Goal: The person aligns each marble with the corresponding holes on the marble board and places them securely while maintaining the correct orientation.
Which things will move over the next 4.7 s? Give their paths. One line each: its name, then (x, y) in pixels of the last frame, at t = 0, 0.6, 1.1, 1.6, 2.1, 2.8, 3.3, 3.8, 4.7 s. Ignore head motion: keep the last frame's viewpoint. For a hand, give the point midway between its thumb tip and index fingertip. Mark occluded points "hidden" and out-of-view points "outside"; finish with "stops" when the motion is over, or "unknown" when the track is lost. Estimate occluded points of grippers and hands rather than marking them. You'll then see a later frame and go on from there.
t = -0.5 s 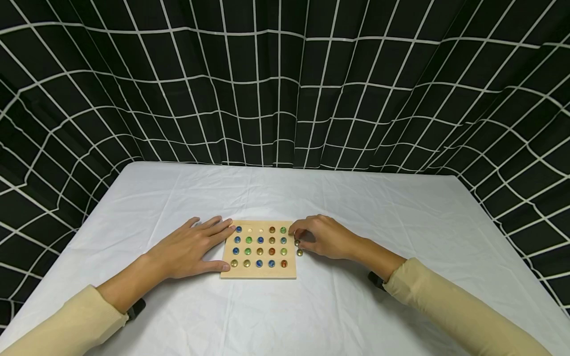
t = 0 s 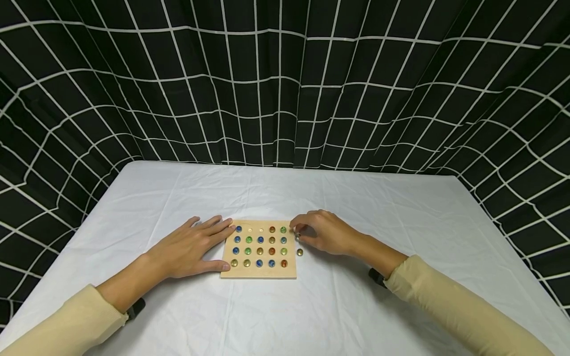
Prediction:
amber glass marble: (297, 234) (291, 225) (282, 220) (265, 223) (256, 232) (250, 229) stops
right hand: (300, 236) (293, 226) (283, 221) (267, 224) (260, 226) (254, 225) (280, 221) (295, 235) (300, 251)

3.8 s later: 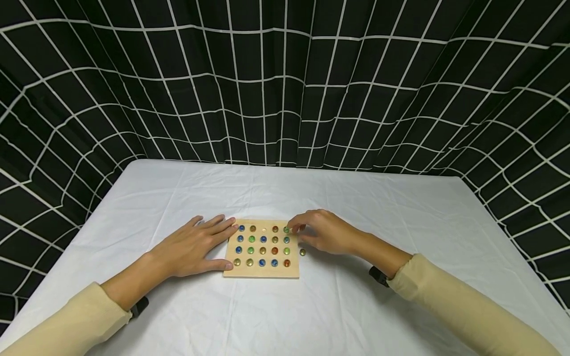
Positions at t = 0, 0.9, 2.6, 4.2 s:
yellowish clear glass marble: (302, 252) (302, 252) (295, 230) (263, 227)
right hand: (299, 235) (303, 251) (298, 228) (265, 227)

